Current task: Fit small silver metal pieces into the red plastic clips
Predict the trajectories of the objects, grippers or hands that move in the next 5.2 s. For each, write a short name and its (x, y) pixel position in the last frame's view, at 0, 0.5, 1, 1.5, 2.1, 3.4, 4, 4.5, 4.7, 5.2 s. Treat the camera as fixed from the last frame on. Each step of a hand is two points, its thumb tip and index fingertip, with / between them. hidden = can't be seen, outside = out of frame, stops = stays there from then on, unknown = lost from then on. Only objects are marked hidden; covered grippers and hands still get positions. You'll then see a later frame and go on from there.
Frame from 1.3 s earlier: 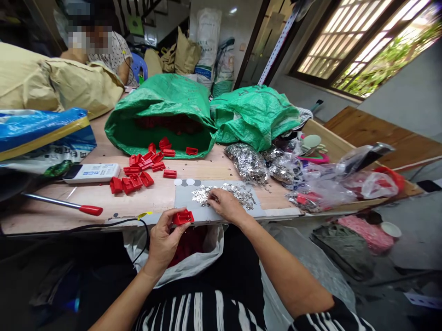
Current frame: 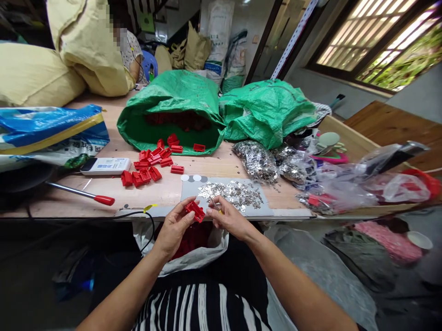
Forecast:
red plastic clip: hidden hidden hidden hidden hidden hidden (166, 201) (165, 202) (169, 207) (185, 216)
small yellow-handled screwdriver: (219, 211) (211, 212) (209, 213) hidden hidden hidden (175, 199) (209, 210) (241, 213) (253, 212)
left hand: (195, 212)/(195, 197) (192, 211)/(197, 200) (193, 211)/(198, 200) (193, 211)/(197, 200) (186, 207)/(185, 208) (180, 237)/(178, 234) (168, 219)/(160, 201) (173, 206)/(169, 195) (173, 207)/(168, 193) (189, 220)/(181, 204)
right hand: (207, 209)/(210, 207) (205, 212)/(202, 211) (205, 214)/(200, 213) (202, 212)/(198, 213) (205, 225)/(197, 205) (169, 194)/(165, 187) (165, 202)/(170, 206) (199, 212)/(196, 210) (233, 212)/(229, 210) (248, 213)/(246, 211)

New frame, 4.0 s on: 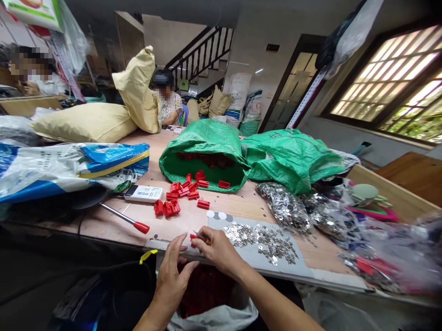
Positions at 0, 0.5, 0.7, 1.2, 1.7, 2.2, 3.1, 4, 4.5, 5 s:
red plastic clip: (193, 239) (192, 239) (196, 246) (212, 260) (219, 262) (224, 264) (224, 268) (207, 262) (207, 260) (213, 260)
small yellow-handled screwdriver: (202, 238) (238, 257) (273, 267) (285, 269) (294, 273) (250, 270) (247, 264) hidden hidden (233, 264)
left hand: (194, 260)/(187, 237) (199, 245)/(195, 232) (202, 247)/(194, 230) (217, 266)/(207, 244) (223, 269)/(215, 252) (226, 273)/(224, 255) (225, 276)/(226, 258) (211, 269)/(204, 256) (211, 267)/(207, 248) (215, 263)/(212, 240)
right hand: (194, 240)/(197, 245) (228, 258)/(224, 255) (263, 264)/(257, 261) (279, 269)/(276, 265) (285, 267)/(282, 266) (240, 269)/(237, 270) (234, 268)/(237, 265) (240, 242)/(237, 243) (235, 245)/(233, 244) (227, 265)/(223, 269)

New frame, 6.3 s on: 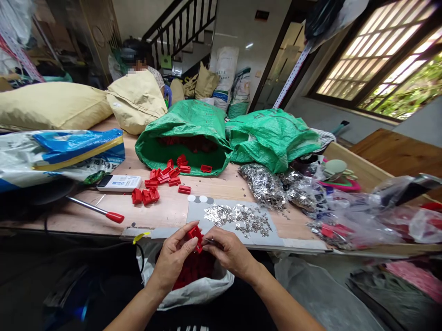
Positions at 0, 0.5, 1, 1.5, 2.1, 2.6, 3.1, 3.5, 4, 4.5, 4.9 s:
red plastic clip: (196, 238) (195, 236) (193, 235) (198, 240) (195, 233) (193, 232) (197, 224) (176, 218) (173, 228) (180, 230) (183, 228)
small yellow-handled screwdriver: (211, 242) (214, 241) (218, 239) (222, 238) (217, 229) (218, 234) (224, 228) (213, 225) (201, 223) (199, 224) (203, 224)
left hand: (196, 238)/(199, 221) (195, 232)/(196, 220) (194, 228)/(195, 219) (197, 237)/(198, 220) (199, 241)/(194, 221) (198, 238)/(195, 220) (193, 225)/(206, 215) (180, 223)/(176, 208) (178, 232)/(173, 221) (185, 234)/(183, 223) (189, 235)/(183, 221)
right hand: (204, 246)/(201, 247) (204, 243)/(202, 247) (206, 242)/(203, 246) (207, 244)/(209, 244) (209, 232)/(209, 231) (209, 236)/(206, 234) (218, 228)/(217, 230) (200, 228)/(198, 226) (194, 226)/(195, 225) stops

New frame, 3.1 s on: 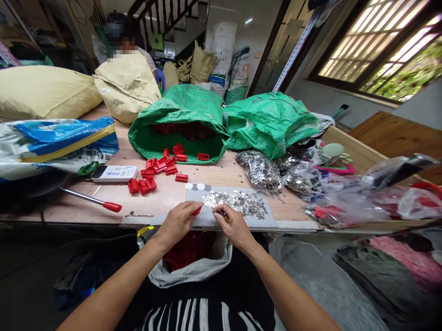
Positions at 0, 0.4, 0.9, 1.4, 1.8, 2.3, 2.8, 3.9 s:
red plastic clip: (195, 211) (174, 206) (172, 215) (179, 217) (181, 215) (184, 216) (188, 214) (191, 217)
small yellow-handled screwdriver: (222, 213) (211, 212) (199, 210) (197, 210) (201, 210) (203, 210) (208, 215) hidden
left hand: (191, 212)/(203, 202) (178, 211)/(174, 197) (176, 219)/(171, 209) (184, 220)/(181, 210) (188, 222)/(181, 209) (190, 221)/(183, 208) (191, 220)/(194, 208) (193, 222)/(198, 211)
right hand: (216, 214)/(214, 216) (198, 215)/(196, 213) (193, 213)/(194, 212) (188, 212)/(189, 208) (189, 212)/(192, 210) (195, 212)/(196, 211) (205, 219)/(199, 214) (204, 222)/(200, 224)

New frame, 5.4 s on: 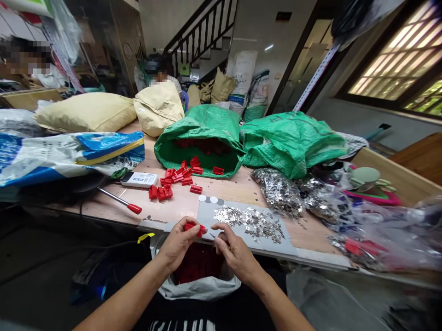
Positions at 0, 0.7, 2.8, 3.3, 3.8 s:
right hand: (217, 237)/(210, 228) (208, 231)/(199, 225) (206, 142)/(208, 146) (219, 82)/(217, 86) (217, 69)/(227, 79)

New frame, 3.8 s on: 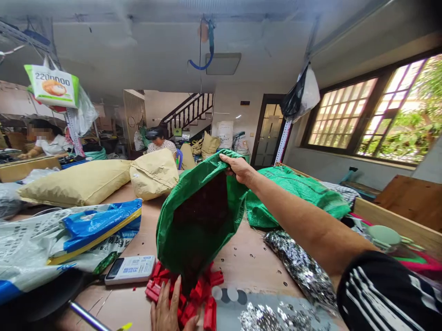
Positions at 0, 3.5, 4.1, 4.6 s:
green woven sack of red clips: (200, 213) (198, 203) (207, 198) (219, 186)
right hand: (216, 153)/(224, 159) (202, 241)/(196, 240) (202, 243)/(198, 242) (229, 182)/(234, 178)

